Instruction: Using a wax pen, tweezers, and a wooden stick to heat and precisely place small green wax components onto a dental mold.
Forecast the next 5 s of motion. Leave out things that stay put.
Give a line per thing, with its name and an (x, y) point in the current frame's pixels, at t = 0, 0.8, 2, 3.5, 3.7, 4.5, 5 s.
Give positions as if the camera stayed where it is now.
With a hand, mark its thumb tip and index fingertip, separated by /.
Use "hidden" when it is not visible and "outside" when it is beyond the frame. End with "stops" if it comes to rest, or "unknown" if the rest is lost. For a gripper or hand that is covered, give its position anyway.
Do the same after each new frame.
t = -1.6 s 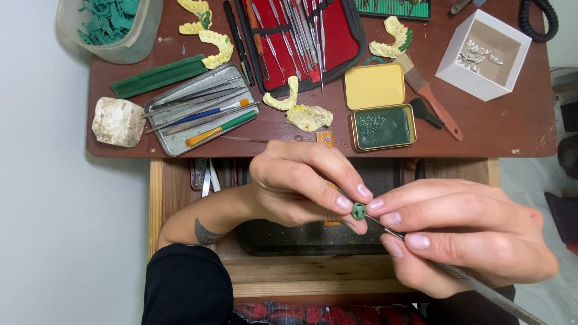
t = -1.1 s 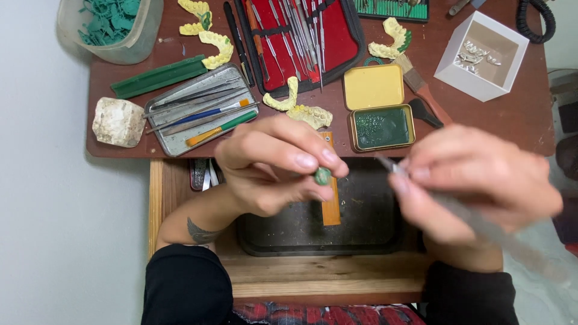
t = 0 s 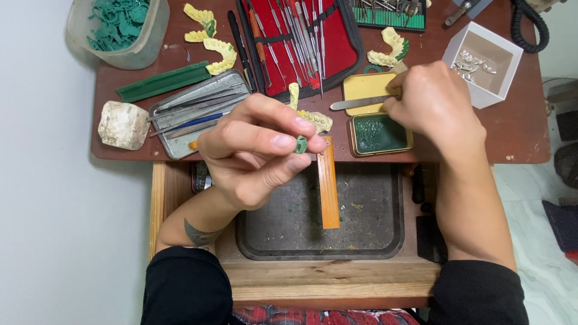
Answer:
small green wax piece: (301, 144) (296, 155) (346, 182) (357, 190) (354, 187) (342, 188) (342, 191)
long tapered needle file: hidden hidden (393, 180) (395, 180) (411, 181) (411, 181) (397, 181)
left hand: (305, 159)/(286, 148) (303, 171)/(280, 159) (340, 189)/(319, 166) (362, 208)/(342, 157) (358, 204)/(338, 158) (337, 194)/(319, 166) (340, 199)/(321, 169)
right hand: (396, 99)/(395, 97) (290, 146)/(302, 142) (421, 171)/(431, 162) (433, 173)/(436, 161) (435, 176)/(438, 164) (436, 173)/(440, 160) (427, 170)/(433, 158)

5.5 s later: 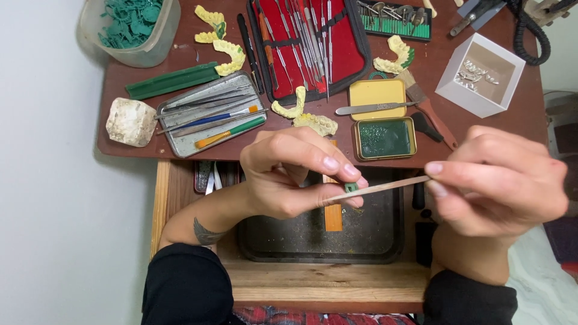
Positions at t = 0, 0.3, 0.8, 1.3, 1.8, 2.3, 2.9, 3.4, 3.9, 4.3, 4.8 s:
small green wax piece: (350, 188) (351, 189) (346, 184) (346, 189) (347, 191) (344, 187) (345, 186) (344, 171) (358, 177) hidden hidden
long tapered needle file: (400, 183) (400, 186) (417, 178) (394, 181) (404, 179) (442, 158) (442, 167) (433, 173) (410, 178) (395, 183) (403, 182)
left hand: (347, 195)/(330, 167) (346, 197)/(332, 168) (344, 193)/(330, 176) (350, 203)/(334, 182) (344, 200)/(331, 184) (352, 205)/(329, 186) (339, 196)/(337, 179) (343, 190)/(340, 163) (356, 197)/(353, 173) (363, 201)/(359, 178) (363, 205)/(360, 180)
right hand: (429, 177)/(434, 165) (424, 178)/(431, 167) (446, 170)/(456, 161) (423, 175)/(427, 162) (428, 171)/(432, 159) (467, 152)/(468, 142) (472, 166)/(474, 156) (469, 172)/(477, 163) (448, 178)/(454, 166) (430, 181)/(438, 169) (430, 180)/(437, 168)

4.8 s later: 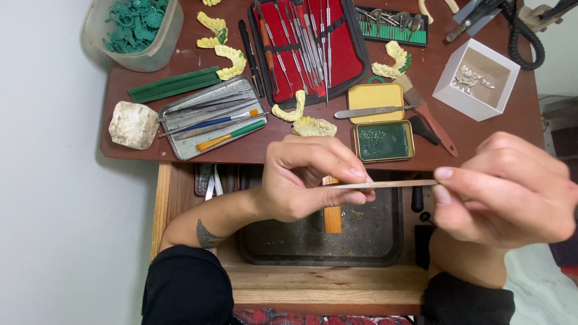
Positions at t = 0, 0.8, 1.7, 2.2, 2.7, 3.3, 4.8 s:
small green wax piece: hidden (366, 181) (366, 188) (366, 189) (363, 189) (364, 193) (369, 190)
long tapered needle file: (402, 183) (409, 184) (398, 195) (430, 185) (422, 186) (420, 180) (409, 180)
right hand: (429, 181)/(435, 169) (448, 183)/(457, 174) (434, 188)/(442, 176) (458, 183)/(465, 169) (448, 182)/(452, 170) (455, 173)/(460, 164) (434, 172)/(441, 162)

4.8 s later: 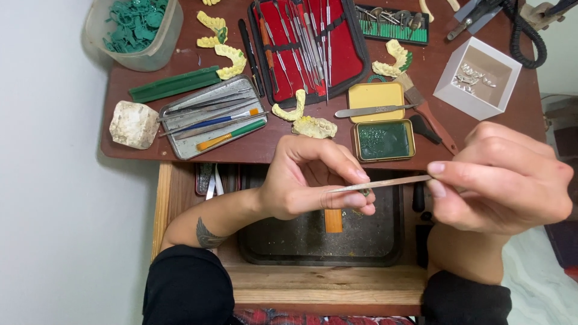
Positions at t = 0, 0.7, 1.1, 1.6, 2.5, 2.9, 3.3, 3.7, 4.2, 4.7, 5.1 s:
long tapered needle file: (405, 181) (449, 166) (410, 187) (414, 185) (443, 179) (416, 189) (412, 191) (404, 188) (415, 184) (419, 190) (409, 189)
right hand: (430, 173)/(436, 163) (484, 163)/(490, 149) (436, 180)/(442, 171) (435, 182)/(443, 168) (473, 175)/(479, 162) (449, 186)/(457, 170) (439, 188)/(446, 174) (432, 187)/(440, 173) (437, 182)/(446, 170) (442, 189)/(451, 174) (430, 186)/(437, 172)

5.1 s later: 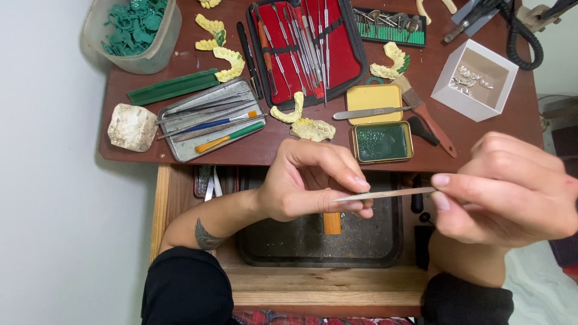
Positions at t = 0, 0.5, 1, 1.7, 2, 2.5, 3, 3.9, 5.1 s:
small green wax piece: (364, 194) (364, 195) (365, 198) (355, 189) (355, 189) (351, 194) (354, 195) (355, 185) (357, 192)
long tapered needle file: (409, 191) (416, 192) (450, 183) (445, 171) (449, 171) (426, 193) (403, 189) (447, 175) (416, 193)
left hand: (356, 208)/(360, 191) (355, 210)/(360, 190) (356, 216)/(358, 194) (349, 198)/(346, 184) (349, 209)/(347, 176) (350, 216)/(335, 192) (355, 215)/(335, 190) (357, 204)/(344, 186) (350, 207)/(338, 188)
right hand: (430, 188)/(438, 174) (436, 190)/(445, 176) (484, 182)/(492, 167) (477, 174)/(487, 160) (482, 174)/(493, 157) (457, 192)/(465, 179) (440, 190)/(449, 175) (481, 181)/(492, 170) (440, 195)/(450, 177)

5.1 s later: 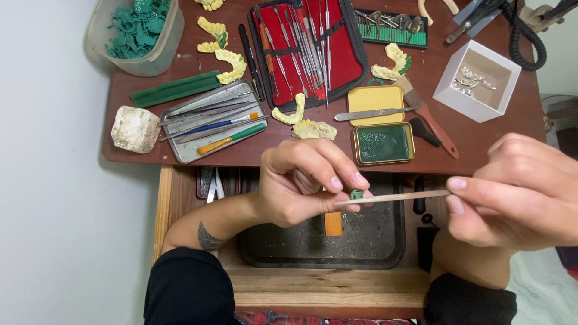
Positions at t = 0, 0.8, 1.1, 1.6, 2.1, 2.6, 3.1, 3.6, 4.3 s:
long tapered needle file: (417, 195) (402, 195) (399, 196) (410, 194) (432, 180) (401, 193) (408, 193) (411, 197) (396, 187)
left hand: (350, 208)/(338, 190) (356, 215)/(340, 195) (357, 220)/(340, 200) (355, 217)/(340, 196) (353, 212)/(341, 191) (356, 215)/(340, 192) stops
right hand: (442, 197)/(452, 178) (431, 196)/(439, 180) (426, 196)/(434, 180) (433, 188)/(439, 176) (466, 175)/(475, 164) (433, 188)/(438, 176) (434, 190)/(443, 176) (440, 194)/(448, 180) (426, 182)/(432, 171)

